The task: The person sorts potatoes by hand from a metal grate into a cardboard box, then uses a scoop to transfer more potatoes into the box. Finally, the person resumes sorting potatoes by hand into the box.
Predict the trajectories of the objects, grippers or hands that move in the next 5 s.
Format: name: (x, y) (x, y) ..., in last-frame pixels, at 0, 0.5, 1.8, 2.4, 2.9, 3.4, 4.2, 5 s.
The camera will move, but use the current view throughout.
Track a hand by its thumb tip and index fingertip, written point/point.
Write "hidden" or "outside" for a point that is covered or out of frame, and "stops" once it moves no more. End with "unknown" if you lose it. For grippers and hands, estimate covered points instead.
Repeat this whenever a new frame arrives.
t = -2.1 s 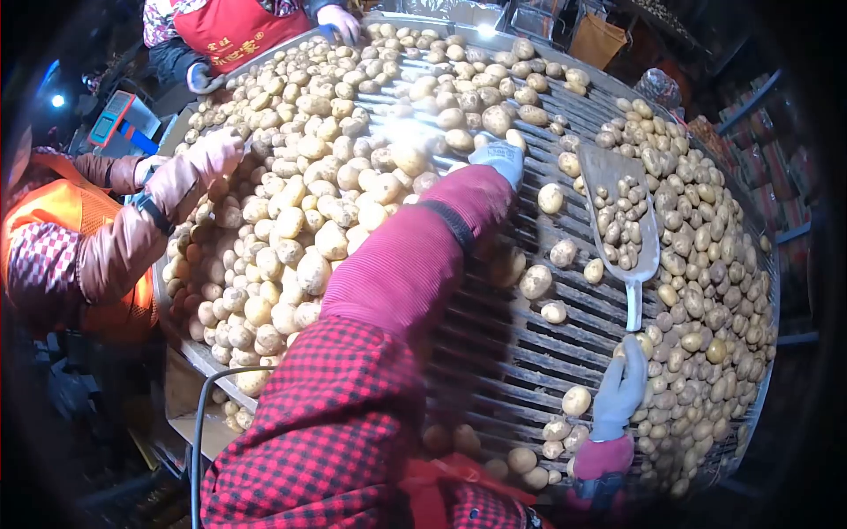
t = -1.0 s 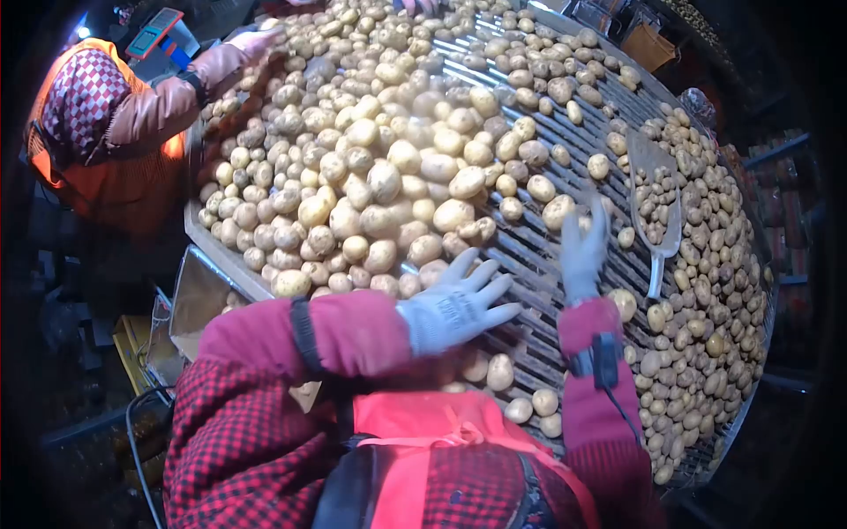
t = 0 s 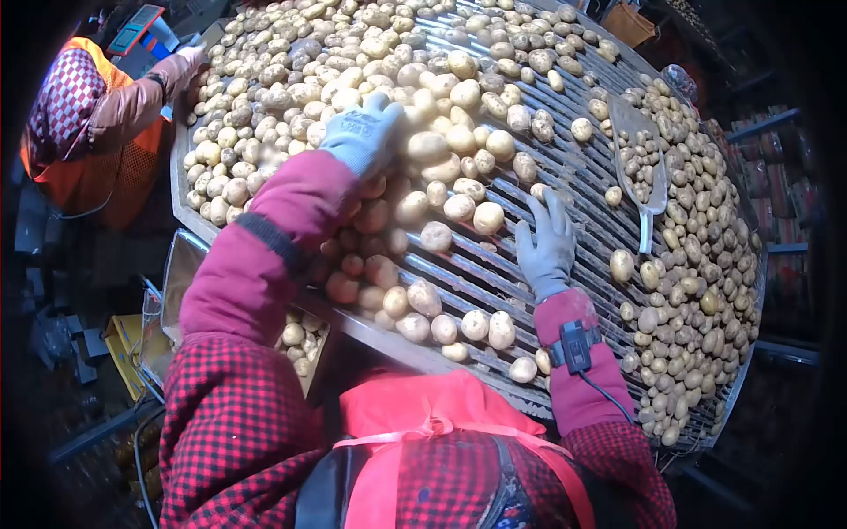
white plastic scoop: (638, 156) (638, 156) (638, 156) (638, 156) (638, 156) (639, 159) (644, 191) (387, 233)
bunch of small potatoes: (638, 161) (638, 161) (638, 161) (638, 161) (638, 161) (638, 162) (641, 197) (391, 243)
pale yellow potato: hidden hidden hidden hidden hidden (459, 320) (463, 332) (249, 441)
left hand: (386, 148)/(396, 118) (230, 193)/(268, 161) (523, 380)/(548, 358) (582, 385)/(584, 378) (510, 308)/(511, 268) (475, 325)/(458, 281) (469, 331)/(476, 301) (235, 445)/(232, 431)
right hand: (523, 225)/(532, 197) (528, 225)/(536, 202) (681, 369)/(696, 362) (634, 362)/(650, 348) (595, 266)/(608, 243) (648, 216)/(649, 211) (635, 263)/(629, 260) (439, 382)/(433, 362)

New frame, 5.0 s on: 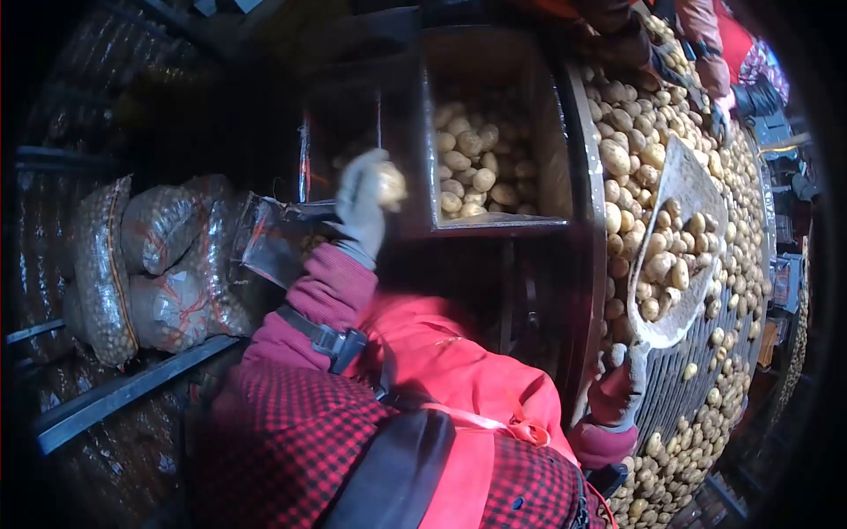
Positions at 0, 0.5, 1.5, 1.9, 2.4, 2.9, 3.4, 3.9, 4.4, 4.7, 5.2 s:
white plastic scoop: (678, 251) (628, 229) (356, 55) (355, 59) (686, 213) outside outside outside outside (624, 512) outside
bunch of small potatoes: (675, 258) (626, 245) (365, 56) hidden hidden hidden hidden hidden hidden hidden hidden
pale yellow potato: (386, 185) (329, 165) hidden hidden hidden hidden hidden hidden hidden hidden hidden
left hand: (374, 168)/(383, 157) (313, 149)/(320, 146) (297, 227)/(284, 206) (293, 235)/(284, 214) (472, 150)/(487, 129) (596, 385)/(620, 398) outside outside (579, 502)/(581, 505) (632, 457)/(642, 456) (676, 410)/(679, 403)
right hand: (636, 351)/(634, 336) (593, 342)/(580, 326) (370, 94)/(361, 85) (362, 82)/(354, 82) (612, 316)/(584, 290) outside outside outside outside/(554, 528) (604, 499)/(589, 493) outside

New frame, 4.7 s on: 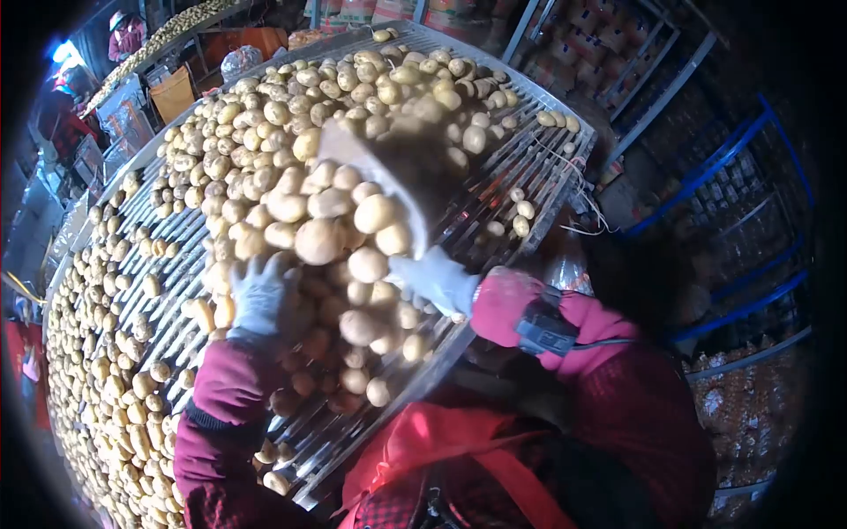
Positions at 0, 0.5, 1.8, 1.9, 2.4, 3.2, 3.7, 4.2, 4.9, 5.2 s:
white plastic scoop: (381, 188) (418, 124) (457, 155) (448, 155) (390, 168) (166, 189) (373, 104) (477, 190) (474, 225) (476, 239)
left hand: (312, 302)/(300, 278) (223, 312)/(217, 312) (413, 130)/(413, 118) (410, 131)/(410, 120) (315, 149)/(311, 138) (172, 387)/(150, 366) (191, 403)/(166, 383) (234, 374)/(214, 336) (363, 285)/(354, 278) (344, 298)/(353, 279)
right hand: (389, 257)/(400, 285) (451, 175)/(458, 186) (462, 189)/(461, 211) (456, 192)/(452, 212) (408, 219)/(423, 248) (190, 219)/(214, 225) (395, 167)/(420, 170) (487, 247)/(505, 263) (481, 287)/(472, 314) (482, 297)/(468, 321)

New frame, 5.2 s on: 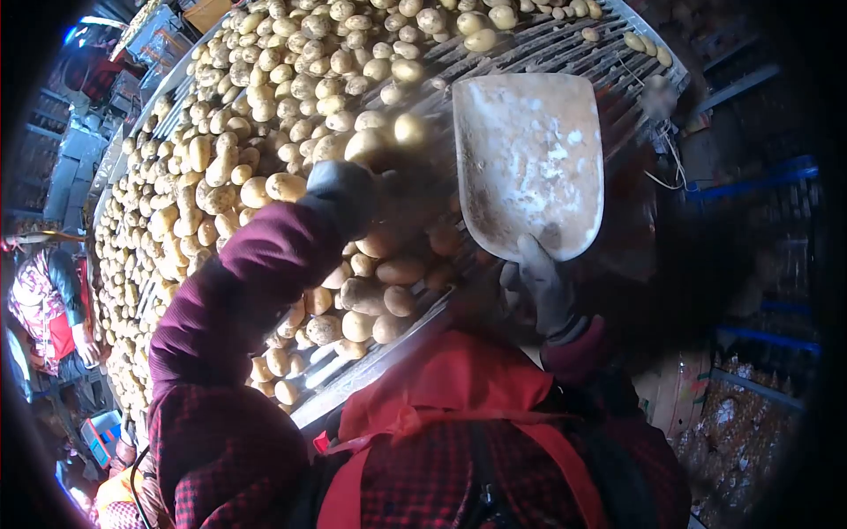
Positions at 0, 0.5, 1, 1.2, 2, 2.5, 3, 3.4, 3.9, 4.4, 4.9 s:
white plastic scoop: (529, 165) (507, 152) (503, 113) (501, 115) (499, 105) stops
large oval yellow potato: (412, 130) (412, 130) (503, 106) (527, 94) (514, 87) stops
large speckled potato: (371, 148) (371, 147) (469, 127) (499, 115) stops
large round yellow potato: hidden hidden hidden hidden (364, 143) (461, 170) (516, 145) stops
large round brownish potato: (252, 281) (252, 281) (252, 281) (252, 281) (252, 281) (252, 281) (252, 281) (252, 281) (242, 310) (232, 344) (228, 316)
left hand: (368, 212)/(382, 191) (364, 202)/(379, 187) (462, 93)/(469, 44) (428, 136)/(426, 101) (436, 245)/(428, 184) (356, 169)/(344, 113) (412, 137)/(413, 107) (477, 115)/(477, 67) (275, 300)/(256, 270) (231, 345)/(204, 317) (205, 303)/(184, 281)
right hand: (525, 238)/(503, 261) (517, 203)/(494, 229) (508, 176)/(490, 197) (511, 165)/(492, 185) (459, 219)/(451, 196) (457, 181)/(459, 133) (533, 160)/(533, 134) (541, 159)/(536, 131) (259, 240)/(236, 221) (230, 315)/(229, 286) (194, 299)/(207, 272)

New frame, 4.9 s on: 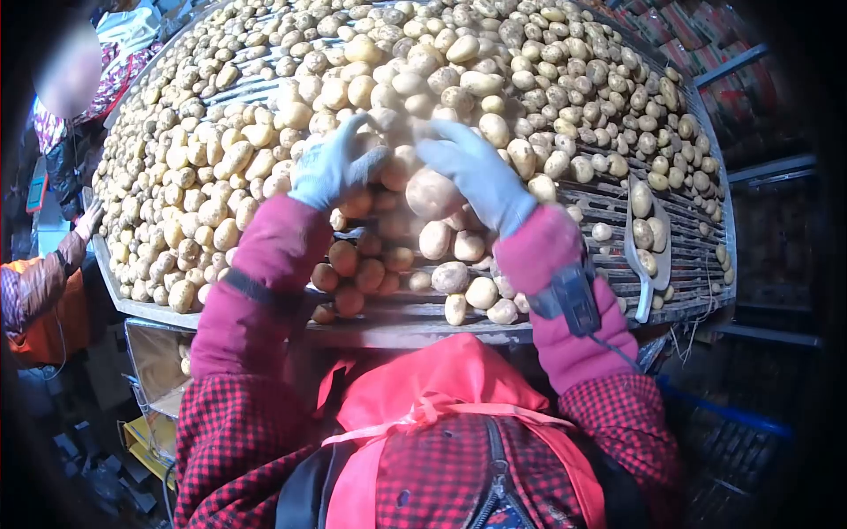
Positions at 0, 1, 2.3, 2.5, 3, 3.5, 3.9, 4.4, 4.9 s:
large round brownish potato: (434, 193) (683, 267) hidden hidden hidden (660, 274) stops
large golden potato: hidden hidden hidden hidden hidden (442, 140) (525, 190) (577, 211) (691, 235)
large tan potato: hidden hidden hidden hidden (448, 101) (481, 217) (541, 248) (568, 269) (665, 267)
left hand: (381, 155)/(371, 116) (665, 238)/(680, 209) (351, 119)/(356, 99) (365, 66)/(371, 45) (336, 88)/(338, 77) (453, 158)/(446, 104) (421, 88)/(426, 55) (400, 98)/(395, 88) (388, 140)/(400, 105)
right hand: (424, 146)/(424, 138) (699, 244)/(700, 229) (532, 90)/(528, 66) (411, 54)/(410, 37) (430, 93)/(433, 86) (502, 169)/(466, 155) (565, 182)/(518, 160) (610, 217)/(574, 195) (690, 235)/(699, 222)

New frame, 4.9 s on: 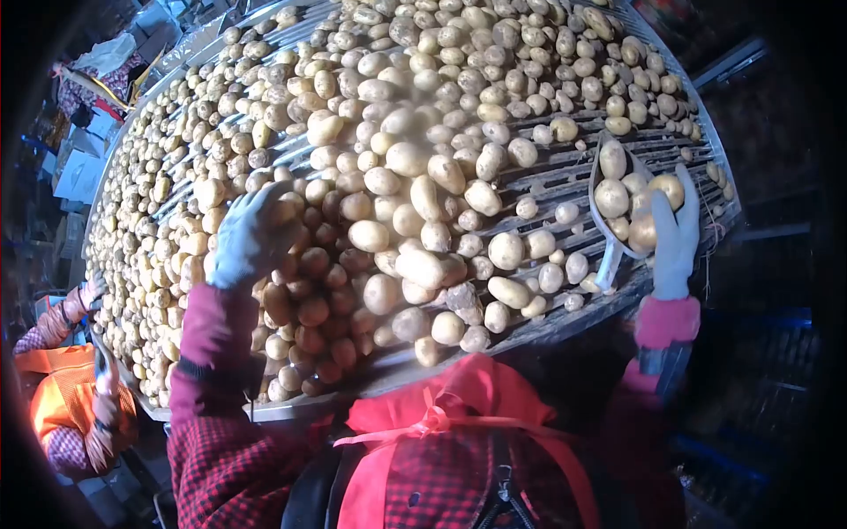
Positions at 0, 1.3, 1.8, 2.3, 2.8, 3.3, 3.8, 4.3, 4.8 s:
white plastic scoop: (625, 198) (625, 198) (625, 198) (625, 198) (621, 200) (632, 204) (614, 202) (531, 187) (310, 421)
large round brownish potato: (646, 234) (646, 234) (646, 234) (646, 234) (637, 232) (645, 230) (634, 233) (594, 218) (356, 383)
large golden potato: (664, 193) hidden (637, 167) hidden hidden hidden hidden hidden hidden
large tan potato: (644, 234) hidden (643, 200) (643, 200) (635, 197) (645, 198) (631, 202) (563, 222) (335, 429)
yellow potato: hidden hidden hidden hidden hidden hidden (624, 80) (515, 52) (216, 459)
left hand: (292, 225)/(289, 185) (220, 278)/(216, 256) (567, 129)/(568, 119) (635, 110)/(629, 115) (639, 111)/(652, 109) (632, 127)/(640, 125) (626, 88)/(635, 72) (534, 73)/(514, 37) (201, 464)/(198, 436)
right hand: (662, 193)/(672, 170) (623, 159)/(621, 148) (678, 240)/(678, 225) (624, 277)/(636, 246) (599, 284)/(601, 265) (637, 242)/(627, 254) (601, 278)/(603, 274) (584, 304)/(593, 330) (401, 483)/(402, 476)

